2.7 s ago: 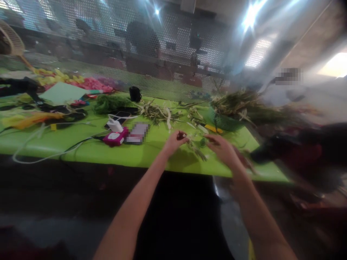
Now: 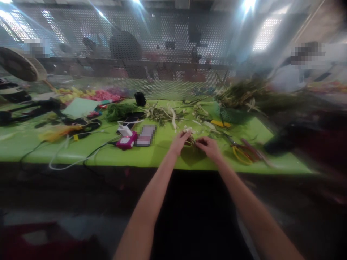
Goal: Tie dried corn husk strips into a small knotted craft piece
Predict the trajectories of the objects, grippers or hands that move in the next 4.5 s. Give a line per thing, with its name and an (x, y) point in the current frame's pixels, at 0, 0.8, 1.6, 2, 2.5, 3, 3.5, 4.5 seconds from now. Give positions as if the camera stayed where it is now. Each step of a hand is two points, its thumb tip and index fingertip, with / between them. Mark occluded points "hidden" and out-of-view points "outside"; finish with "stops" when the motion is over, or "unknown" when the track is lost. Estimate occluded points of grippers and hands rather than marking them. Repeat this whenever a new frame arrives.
small knotted corn husk bundle: (189, 137) (192, 137) (190, 136) (191, 137) (191, 136) (198, 133) (197, 134) (195, 134)
left hand: (191, 131)/(191, 133) (196, 134)/(194, 134) (193, 132)/(190, 135) (193, 132)/(192, 135) (193, 132)/(192, 134) (200, 135)/(197, 138) (200, 137)/(199, 139) (197, 137)/(196, 137)
right hand: (195, 144)/(195, 144) (194, 144)/(195, 145) (197, 142)/(197, 142) (195, 143)/(195, 145) (196, 141)/(195, 141) (200, 138)/(198, 142) (201, 136)/(200, 139) (196, 141)/(198, 143)

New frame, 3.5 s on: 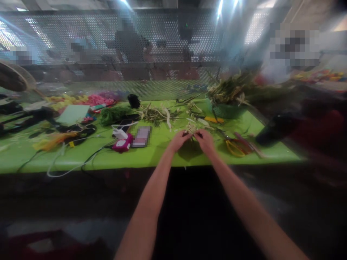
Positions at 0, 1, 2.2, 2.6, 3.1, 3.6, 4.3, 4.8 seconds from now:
right hand: (194, 134)/(194, 137) (190, 139)/(192, 140) (191, 141)/(192, 141) (192, 142)/(193, 140) (192, 142)/(192, 139) (191, 142)/(192, 136) (191, 141)/(192, 136) (192, 137)/(192, 139)

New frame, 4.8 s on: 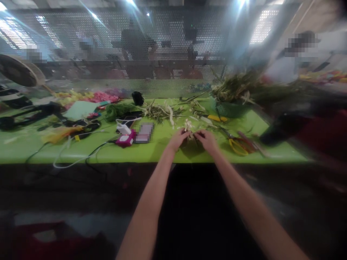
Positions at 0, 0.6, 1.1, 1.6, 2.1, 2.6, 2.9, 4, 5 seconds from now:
small knotted corn husk bundle: (189, 130) (190, 133) (195, 132) (197, 132) (197, 131) (198, 131) (199, 132) (195, 130) (192, 133)
left hand: (192, 131)/(191, 132) (192, 132)/(193, 132) (196, 137)/(197, 136) (194, 137)/(194, 138) (193, 131)/(195, 134) (197, 136)/(195, 136) (198, 137)/(195, 137) (190, 130)/(189, 126) (191, 129)/(189, 132)
right hand: (195, 134)/(195, 136) (193, 137)/(193, 139) (196, 131)/(197, 128) (197, 129)/(199, 132) (200, 127)/(202, 131) (198, 130)/(199, 130) (198, 129)/(201, 132) (193, 133)/(195, 132) (193, 136)/(196, 135)

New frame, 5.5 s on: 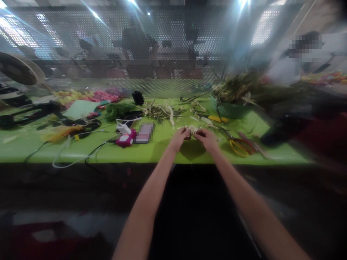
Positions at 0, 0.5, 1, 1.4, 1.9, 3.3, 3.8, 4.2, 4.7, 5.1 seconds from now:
small knotted corn husk bundle: (192, 132) (191, 132) (191, 132) (190, 131) (187, 134) (176, 118) (166, 109) hidden hidden hidden
long pale corn husk strip: (171, 116) (171, 116) (171, 116) (171, 116) (171, 116) (171, 116) (171, 116) (171, 116) (171, 122) (177, 97)
left hand: (192, 129)/(190, 132) (192, 131)/(190, 130) (192, 130)/(188, 129) (190, 129)/(186, 129) (187, 128)/(184, 128) (178, 115)/(175, 118) (167, 102)/(164, 102) unknown
right hand: (193, 136)/(195, 136) (193, 136)/(195, 134) (193, 136)/(194, 137) (193, 135)/(194, 135) (219, 145)/(215, 142) unknown

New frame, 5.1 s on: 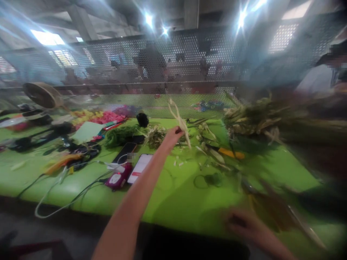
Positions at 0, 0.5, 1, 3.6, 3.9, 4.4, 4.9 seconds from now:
long pale corn husk strip: (182, 124) (207, 133) (216, 145) (163, 138) (162, 137) (169, 139) (171, 139)
left hand: (185, 132)/(185, 132) (200, 152)/(200, 151) (201, 159)/(200, 161) (161, 138)/(163, 140) (159, 137)/(161, 139) (167, 141)/(168, 143) (168, 141)/(170, 143)
right hand: (226, 223)/(224, 225) (203, 149)/(205, 144) (206, 151)/(207, 149) (183, 137)/(185, 134) (187, 131)/(189, 129) (205, 139)/(201, 137) (198, 146)/(200, 146)

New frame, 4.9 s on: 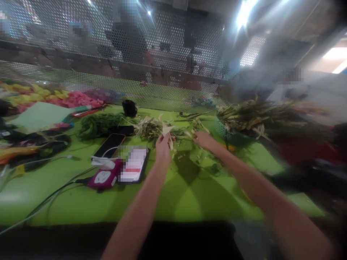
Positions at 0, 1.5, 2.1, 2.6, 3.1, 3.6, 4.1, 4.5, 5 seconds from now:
long pale corn husk strip: (166, 131) (167, 130) (171, 132) (174, 133) (175, 134) (180, 139) (181, 139) (180, 137) (177, 136)
folded corn husk scrap: (196, 128) (188, 127) (197, 129) (192, 128) stops
left hand: (170, 132)/(170, 135) (171, 132)/(172, 134) (174, 133)/(175, 134) (178, 135)/(177, 137) (177, 136)/(176, 137) (183, 140)/(181, 138) (183, 141)/(181, 139) (182, 139)/(180, 137) (178, 137)/(177, 137)
right hand: (195, 139)/(196, 140) (190, 134)/(192, 132) (199, 128)/(199, 126) (234, 192)/(222, 176) (237, 186)/(230, 171) (229, 164)/(224, 159) (222, 157)/(219, 156) (245, 133)/(249, 130) (229, 157)/(227, 158)

